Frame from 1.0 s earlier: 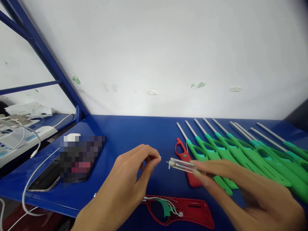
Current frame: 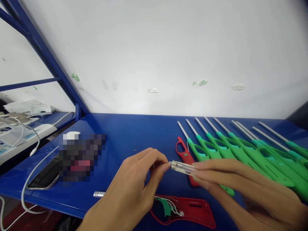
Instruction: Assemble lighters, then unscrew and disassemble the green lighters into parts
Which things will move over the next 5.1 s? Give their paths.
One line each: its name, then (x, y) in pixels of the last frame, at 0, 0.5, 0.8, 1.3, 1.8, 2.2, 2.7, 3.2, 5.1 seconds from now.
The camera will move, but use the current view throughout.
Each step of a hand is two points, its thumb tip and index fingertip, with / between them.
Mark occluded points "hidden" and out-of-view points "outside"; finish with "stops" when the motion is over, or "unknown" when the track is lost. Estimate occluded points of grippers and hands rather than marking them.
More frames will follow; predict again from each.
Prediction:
clear plastic lighter fuel tank: (187, 169) (185, 170) (185, 168) (187, 167) (184, 175) (192, 163) (190, 169) (193, 169) hidden
left hand: (167, 164)/(168, 173) (164, 164)/(168, 171) (164, 163)/(168, 170) (164, 163)/(168, 171) (165, 162)/(169, 168) (163, 159)/(168, 166) (164, 160)/(171, 166) (166, 161)/(172, 168) (151, 168)/(164, 180)
right hand: (201, 181)/(194, 178) (205, 182)/(192, 182) (205, 182)/(194, 181) (205, 183)/(193, 179) (206, 189)/(191, 190) (206, 178)/(200, 179) (205, 183)/(201, 184) (202, 180)/(197, 169) unknown

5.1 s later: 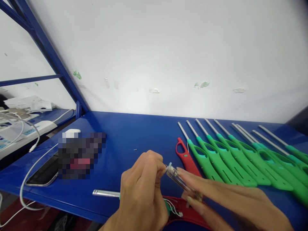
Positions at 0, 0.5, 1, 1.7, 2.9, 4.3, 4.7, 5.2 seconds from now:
clear plastic lighter fuel tank: hidden hidden hidden (210, 186) (187, 214) (198, 204) (191, 208) (195, 205)
open red lighter body with metal nozzle: (170, 209) (170, 209) (170, 209) (170, 209) (167, 208) (170, 197) (170, 200) (170, 201)
small white plastic valve lever: (168, 167) (165, 169) (176, 167) hidden (178, 223) (189, 212) (183, 216) (186, 213)
left hand: (152, 168)/(165, 181) (150, 171)/(163, 182) (164, 170)/(173, 179) (161, 171)/(164, 188) unknown

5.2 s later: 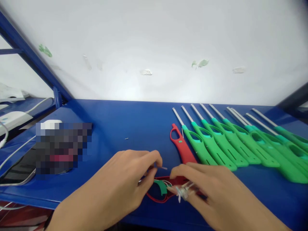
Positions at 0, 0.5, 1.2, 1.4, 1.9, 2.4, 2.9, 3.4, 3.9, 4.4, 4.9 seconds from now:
clear plastic lighter fuel tank: (188, 189) (188, 173) (187, 173) (187, 173) (187, 174) (187, 175) (188, 176) (188, 177) (188, 179) (186, 180) (184, 181)
open red lighter body with metal nozzle: (163, 188) (163, 188) (163, 189) (163, 189) (164, 189) (166, 189) (167, 189) stops
small white plastic valve lever: (180, 198) (175, 174) (173, 174) (173, 174) (173, 174) (173, 175) (173, 176) hidden hidden hidden hidden
left hand: (153, 167)/(158, 176) (160, 172)/(160, 181) (163, 174)/(160, 183) (162, 173)/(160, 182) (161, 173)/(160, 183) (164, 176)/(160, 188) (165, 178)/(162, 191) (164, 179)/(162, 192) (165, 184)/(163, 196) (165, 182)/(163, 194) (167, 182)/(162, 196)
right hand: (180, 183)/(173, 183) (182, 174)/(178, 176) (180, 177)/(176, 178) (179, 177)/(175, 178) (180, 177)/(176, 178) (179, 180)/(177, 181) (180, 179)/(177, 182) (180, 179)/(177, 184) (180, 182)/(179, 187) stops

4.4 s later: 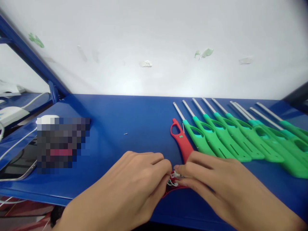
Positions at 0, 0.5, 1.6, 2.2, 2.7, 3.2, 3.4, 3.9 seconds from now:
left hand: (165, 177)/(163, 190) (167, 178)/(162, 191) (170, 169)/(172, 178) (173, 174)/(174, 181) (170, 175)/(173, 182) (171, 172)/(173, 180) (170, 169)/(175, 179) (173, 171)/(175, 180)
right hand: (182, 177)/(178, 182) (182, 178)/(179, 183) (185, 177)/(182, 174) unknown

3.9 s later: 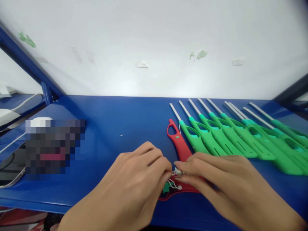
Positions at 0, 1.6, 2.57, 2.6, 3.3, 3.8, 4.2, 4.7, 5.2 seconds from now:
clear plastic lighter fuel tank: (187, 173) hidden (193, 185) stops
left hand: (168, 172)/(170, 181) (168, 167)/(174, 177) (129, 191)/(143, 185) (129, 191)/(143, 185) (129, 187)/(145, 185) (126, 189)/(148, 176) (126, 195)/(150, 178) (127, 186)/(148, 180) (144, 184)/(151, 185)

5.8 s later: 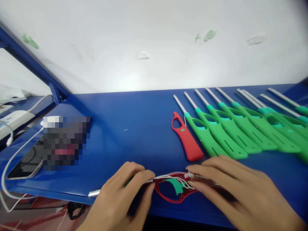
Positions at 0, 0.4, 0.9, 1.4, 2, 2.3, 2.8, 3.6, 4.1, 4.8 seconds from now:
clear plastic lighter fuel tank: (201, 179) (202, 179) (203, 180) (203, 181) (203, 183) (202, 185) stops
left hand: (144, 181)/(156, 178) (138, 185)/(156, 179) (139, 185)/(155, 186) (135, 179)/(154, 176) (128, 183)/(152, 179) (127, 184)/(154, 180) (150, 185)/(159, 180) (175, 192)/(185, 189) (171, 191)/(181, 183) (158, 190)/(182, 183)
right hand: (197, 181)/(188, 173) (197, 180)/(188, 173) (197, 180)/(187, 172) (205, 185)/(193, 176) (201, 184)/(191, 176) (202, 188)/(190, 178) (214, 190)/(190, 182) (212, 189)/(190, 179) (207, 191)/(191, 181) (212, 189)/(191, 181)

